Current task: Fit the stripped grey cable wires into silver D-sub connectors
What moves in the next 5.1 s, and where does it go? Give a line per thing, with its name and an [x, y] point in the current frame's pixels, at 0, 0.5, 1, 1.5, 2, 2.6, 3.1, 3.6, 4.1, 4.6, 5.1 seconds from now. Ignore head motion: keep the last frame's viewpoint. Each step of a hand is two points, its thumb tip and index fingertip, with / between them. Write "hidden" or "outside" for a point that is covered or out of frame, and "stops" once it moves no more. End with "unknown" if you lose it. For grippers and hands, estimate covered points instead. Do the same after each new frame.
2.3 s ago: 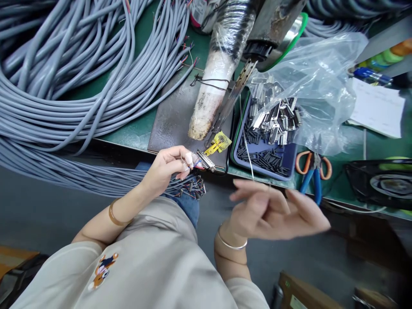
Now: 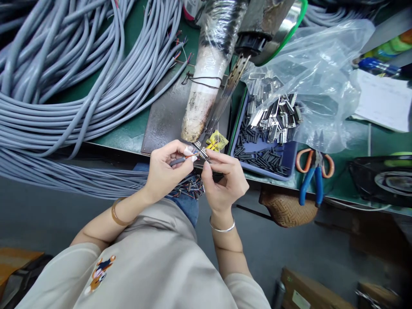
grey cable with stripped wires: [179, 160] [180, 157] [179, 159] [183, 167] [178, 167] [181, 166] [182, 163] [178, 159] [178, 159] [184, 170] [177, 177]
silver D-sub connector: [200, 151] [203, 147] [199, 151] [201, 162] [196, 159] [199, 163] [195, 156] [200, 148] [201, 149] [197, 159] [197, 171]
thin solder wire: [214, 140] [212, 139] [211, 142] [215, 158] [219, 161] [215, 156] hidden hidden hidden [224, 143] hidden
left hand: [198, 158]/[190, 160] [199, 154]/[191, 157] [198, 156]/[190, 157] [195, 172]/[192, 165] [195, 170]/[189, 162] [200, 166]/[189, 163] [198, 166]/[190, 165] [198, 152]/[188, 156] [199, 152]/[189, 157] [196, 173]/[191, 171] [185, 184]/[177, 180]
right hand: [204, 164]/[206, 168] [205, 158]/[207, 165] [201, 162]/[203, 169] [214, 166]/[215, 172] [193, 179]/[192, 184] [196, 174]/[196, 180] [202, 162]/[202, 165] [202, 157]/[204, 163] [201, 159]/[202, 165] [208, 162]/[208, 166] unknown

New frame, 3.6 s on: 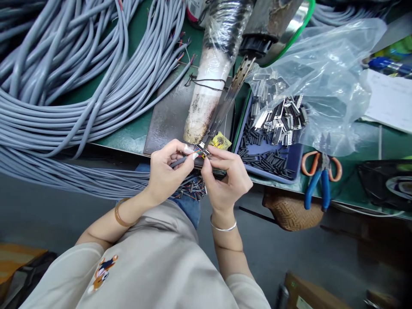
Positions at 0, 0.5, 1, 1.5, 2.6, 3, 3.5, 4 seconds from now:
grey cable with stripped wires: [180, 160] [181, 161] [186, 172] [179, 179] [184, 170] [180, 165] [180, 158] [180, 161]
silver D-sub connector: [203, 150] [204, 151] [199, 162] [199, 173] [199, 163] [200, 153] [205, 150] [204, 152]
thin solder wire: hidden hidden [227, 145] hidden [224, 153] [217, 146] [214, 140] [215, 141]
left hand: [200, 154]/[190, 158] [201, 154]/[192, 159] [198, 175]/[193, 173] [187, 186]/[179, 182] [199, 174]/[189, 172] [198, 161]/[190, 163] [197, 154]/[190, 158] [200, 158]/[192, 162]

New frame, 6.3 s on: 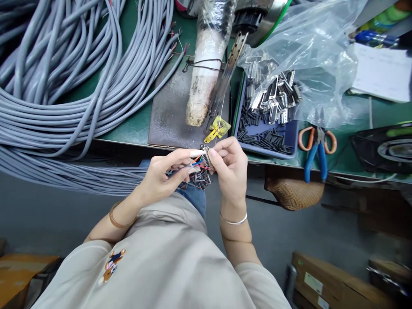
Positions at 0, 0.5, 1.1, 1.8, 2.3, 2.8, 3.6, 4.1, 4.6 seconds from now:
grey cable with stripped wires: [183, 167] [183, 162] [190, 165] [188, 152] [188, 147] stops
silver D-sub connector: [206, 156] [198, 148] [209, 152] [204, 148] [203, 142] [205, 135] [206, 132] stops
thin solder wire: [218, 130] [224, 140] [221, 131] [249, 140] [223, 130] [224, 124] [218, 122] hidden hidden
left hand: [194, 172]/[201, 156] [192, 164]/[196, 161] [203, 168]/[200, 166] [205, 157]/[190, 157] [205, 150]/[190, 152] [203, 142]/[193, 145] [199, 139]/[196, 141] stops
right hand: [207, 149]/[213, 155] [199, 163]/[197, 164] [213, 152]/[202, 147] [256, 156]/[251, 156] [210, 156]/[210, 158] [209, 149]/[211, 153] [211, 141]/[213, 144] stops

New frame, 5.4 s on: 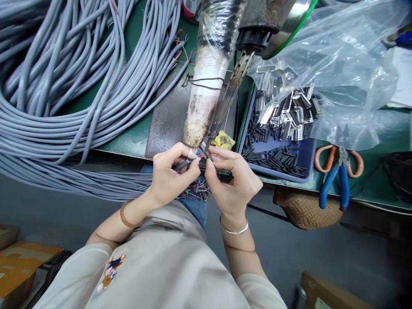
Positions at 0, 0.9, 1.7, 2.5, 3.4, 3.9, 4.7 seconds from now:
grey cable with stripped wires: [183, 164] [180, 190] [181, 189] [189, 176] [189, 179] [185, 178] [184, 167]
silver D-sub connector: [206, 151] [205, 176] [202, 183] [209, 172] [208, 177] [206, 171] [201, 160]
thin solder wire: hidden [219, 160] [272, 145] [233, 162] [219, 152] [218, 151] [217, 147]
left hand: [199, 160]/[194, 163] [199, 194]/[202, 193] [193, 198]/[192, 188] [205, 179]/[200, 175] [200, 190]/[198, 175] [196, 185]/[193, 182] [200, 169]/[188, 168]
right hand: [207, 161]/[209, 167] [214, 176]/[218, 181] [276, 164]/[271, 169] [239, 178]/[237, 180] [207, 181]/[204, 186] [212, 178]/[210, 166] [212, 171]/[217, 175]

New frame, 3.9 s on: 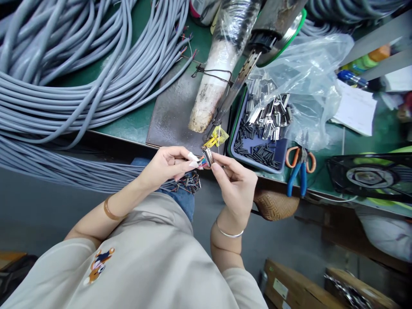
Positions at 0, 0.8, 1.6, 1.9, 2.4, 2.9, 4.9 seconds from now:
grey cable with stripped wires: [189, 161] [188, 152] [184, 146] [183, 148] [182, 147] [183, 147] hidden
silver D-sub connector: [208, 157] [204, 147] [210, 138] [206, 140] [206, 140] [208, 137] hidden
thin solder wire: [219, 140] [218, 136] [218, 132] [215, 134] [215, 134] [216, 133] [233, 148]
left hand: [202, 166]/[195, 167] [205, 153]/[191, 154] [202, 142]/[200, 145] [202, 144]/[197, 145] [201, 144]/[197, 146] [201, 144]/[198, 146] [112, 114]/[112, 110]
right hand: [211, 164]/[210, 154] [212, 158]/[216, 162] [213, 146]/[215, 152] [211, 147]/[211, 154] [210, 147]/[210, 153] [210, 145]/[210, 149] [234, 168]/[238, 168]

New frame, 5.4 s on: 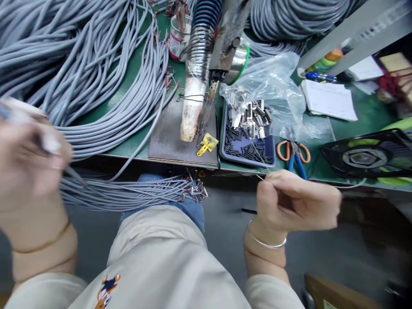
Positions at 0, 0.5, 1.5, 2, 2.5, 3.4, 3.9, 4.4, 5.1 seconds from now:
thin solder wire: [257, 156] [248, 117] [208, 151] [208, 151] [207, 152] [241, 133] [253, 148] [219, 150] [208, 147]
grey cable with stripped wires: [129, 141] [151, 153] [186, 172] [186, 172] [187, 170] [177, 166] [177, 165] [179, 162] [181, 161]
silver D-sub connector: hidden hidden hidden hidden hidden [249, 142] [265, 146] [223, 163] [207, 155]
right hand: [249, 177]/[251, 185] [255, 132]/[256, 133] [203, 165]/[199, 165] [202, 166]/[199, 167] [198, 167]/[198, 170] [248, 139]/[251, 145] [271, 145]/[275, 156] [231, 157]/[236, 162] [210, 165]/[211, 166]

